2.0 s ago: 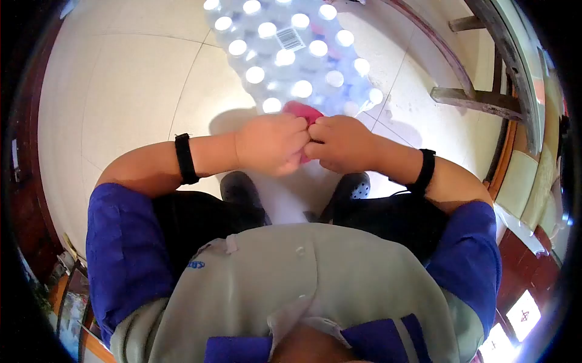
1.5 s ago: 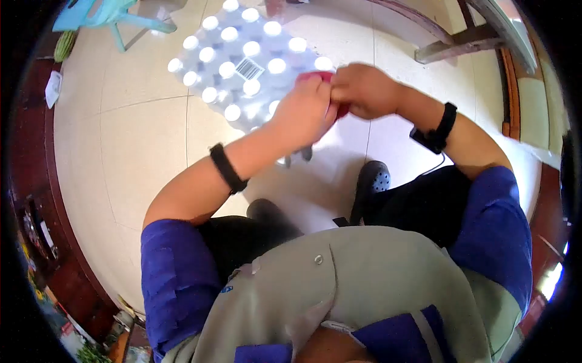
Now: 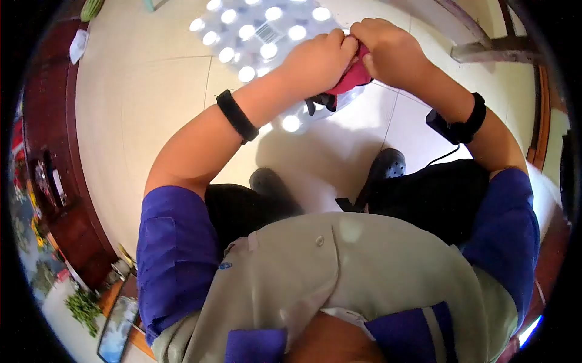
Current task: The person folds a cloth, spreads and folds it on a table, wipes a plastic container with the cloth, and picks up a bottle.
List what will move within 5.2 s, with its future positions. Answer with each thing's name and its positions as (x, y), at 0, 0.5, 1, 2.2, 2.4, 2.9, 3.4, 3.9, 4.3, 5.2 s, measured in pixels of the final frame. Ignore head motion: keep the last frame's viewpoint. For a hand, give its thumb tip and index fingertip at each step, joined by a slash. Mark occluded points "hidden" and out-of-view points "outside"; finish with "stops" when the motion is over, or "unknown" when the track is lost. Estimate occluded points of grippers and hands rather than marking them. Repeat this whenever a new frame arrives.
pink and gray cloth: (350, 74) (217, 51) (157, 71) (202, 76) (206, 70) (230, 81) (238, 53) (226, 43) (231, 56) (248, 65)
left hand: (348, 59)/(344, 46) (199, 42)/(199, 29) (134, 41)/(142, 20) (182, 73)/(189, 51) (179, 61)/(182, 50) (212, 85)/(210, 80) (258, 68)/(238, 54) (229, 49)/(215, 36) (243, 63)/(219, 47) (262, 76)/(236, 63)
right hand: (365, 47)/(361, 40) (260, 53)/(247, 37) (136, 53)/(138, 49) (186, 51)/(190, 46) (208, 51)/(202, 49) (232, 80)/(222, 57) (251, 63)/(235, 48) (241, 45)/(229, 32) (259, 80)/(233, 54) (276, 92)/(258, 67)

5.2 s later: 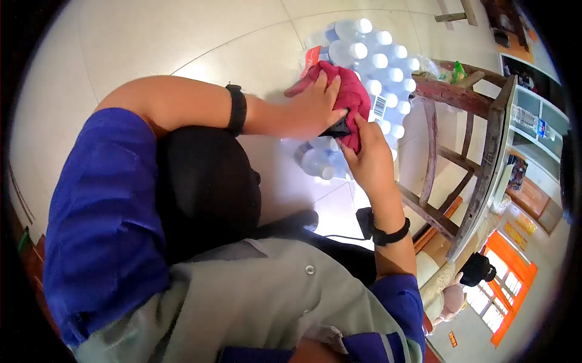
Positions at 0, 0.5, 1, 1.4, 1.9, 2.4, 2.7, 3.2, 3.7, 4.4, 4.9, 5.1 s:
pink and gray cloth: (347, 98) (322, 68) (347, 120) (312, 119) (332, 150) (320, 156) (325, 168) (384, 174) (384, 162) (382, 168) (370, 171) (392, 170)
shrink-wrapped pack of water bottles: (356, 93) (356, 93) (356, 93) (356, 93) (356, 93) (356, 93) (356, 93) (356, 93) (360, 136) (387, 145) (389, 152) (389, 152)
left hand: (338, 112)/(337, 77) (335, 74)/(341, 84) (313, 129)/(313, 122) (320, 117)/(330, 124) (302, 174)/(300, 166) (297, 164)/(301, 163) (313, 173)/(317, 167) (355, 189)/(377, 174) (376, 160)/(387, 153) (385, 184)/(387, 180) (381, 179)/(392, 176) (401, 167)/(407, 159)
right hand: (342, 143)/(357, 116) (333, 78)/(344, 58) (351, 156)/(359, 132) (324, 138)/(324, 120) (352, 178)/(355, 161) (337, 185)/(337, 169) (346, 186)/(343, 177) (399, 177)/(401, 173) (384, 176)/(387, 164) (364, 177)/(365, 169) (360, 168)/(362, 159) (379, 181)/(382, 172)

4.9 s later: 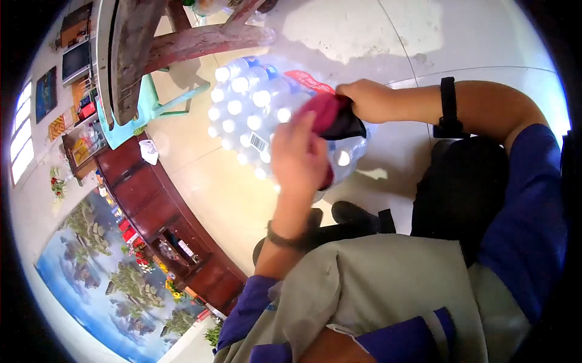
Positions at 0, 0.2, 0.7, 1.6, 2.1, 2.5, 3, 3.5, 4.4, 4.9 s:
pink and gray cloth: (329, 118) (283, 139) (312, 101) (291, 96) (301, 87) (235, 102) (272, 74) (248, 75) (295, 109) (319, 117)
left hand: (311, 137)/(311, 114) (265, 147)/(260, 130) (319, 130)/(321, 107) (264, 90)/(263, 76) (288, 110)/(291, 94) (225, 132)/(222, 111) (261, 92)/(262, 76) (247, 97)/(242, 82) (285, 143)/(286, 126) (319, 148)/(318, 130)
right hand: (351, 103)/(340, 98) (312, 141)/(304, 131) (334, 95)/(326, 90) (307, 91)/(302, 86) (321, 85)/(312, 74) (274, 88)/(250, 83) (285, 71)/(282, 65) (261, 63)/(259, 61) (313, 78)/(303, 71) (330, 113)/(317, 107)

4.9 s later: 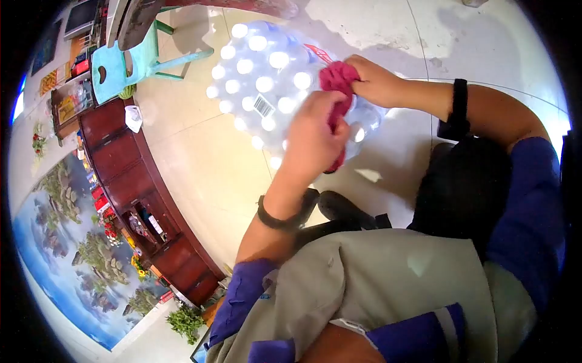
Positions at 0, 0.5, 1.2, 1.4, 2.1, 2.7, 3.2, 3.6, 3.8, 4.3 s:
pink and gray cloth: (338, 87) (372, 119) (355, 15) (350, 33) (349, 59) (351, 120) (367, 120) (362, 125) (366, 123) (372, 118)
shrink-wrapped pack of water bottles: (286, 95) (286, 95) (283, 81) (286, 73) stops
left hand: (336, 116)/(340, 97) (372, 156)/(378, 139) (346, 24)/(344, 7) (340, 52)/(346, 35) (351, 84)/(342, 64) (365, 154)/(367, 140) (361, 155)/(362, 141) (357, 156)/(357, 143) (353, 156)/(356, 140) (358, 148)/(362, 133)
right hand: (347, 88)/(334, 80) (378, 143)/(371, 126) (354, 39)/(361, 27) (359, 53)/(357, 39) (359, 41)/(352, 25) (363, 126)/(352, 119) (378, 112)/(374, 98) (372, 115)/(362, 109) (378, 113)/(372, 102) (385, 105)/(381, 94)

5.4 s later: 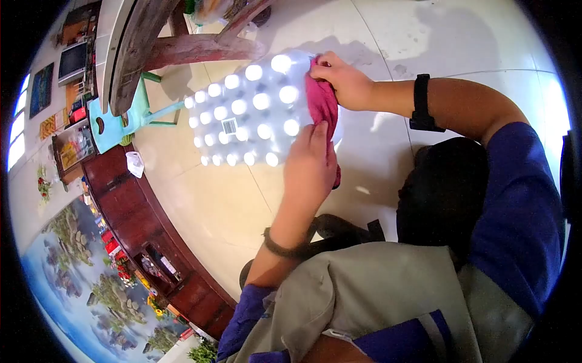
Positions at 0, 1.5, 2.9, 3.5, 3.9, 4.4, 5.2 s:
pink and gray cloth: (322, 102) (296, 76) (332, 138) (227, 220) (216, 225) (198, 229) (198, 233)
left hand: (328, 144)/(325, 123) (310, 125)/(312, 100) (328, 180)/(334, 161) (217, 230)/(214, 216) (219, 220)/(222, 215) (201, 227)/(201, 206) (184, 247)/(182, 240)
right hand: (325, 88)/(312, 77) (313, 71)/(293, 51) (333, 135)/(325, 122) (237, 222)/(214, 192) (194, 232)/(184, 229) (171, 234)/(170, 221) (198, 215)/(198, 204)

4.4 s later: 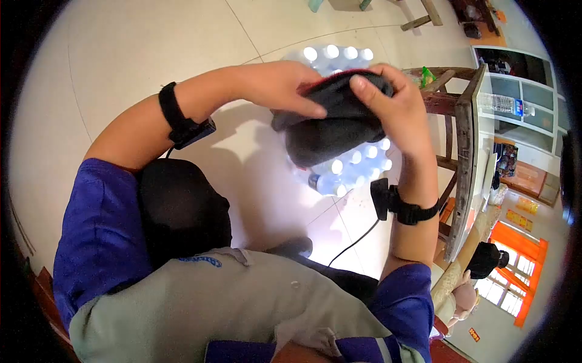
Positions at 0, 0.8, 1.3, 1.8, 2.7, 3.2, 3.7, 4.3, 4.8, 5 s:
pink and gray cloth: (333, 120) (289, 87) (326, 124) (372, 121) (346, 136) (360, 137) (356, 139) (348, 139) (349, 138) (349, 134)
left hand: (320, 111)/(326, 101) (261, 44)/(279, 43) (297, 33)/(303, 47) (362, 51)/(359, 44) (290, 141)/(288, 130) (316, 125)/(317, 124) (331, 85)/(334, 87) (312, 90)/(321, 88) (301, 120)/(334, 106) (310, 110)/(339, 107)
right hand: (354, 80)/(359, 79) (344, 120)/(345, 113) (395, 162)/(391, 143) (432, 162)/(433, 154) (351, 203)/(356, 191) (388, 198)/(392, 191) (400, 171)/(399, 166) (394, 169)/(396, 163) (366, 184)/(382, 161) (375, 176)/(383, 160)

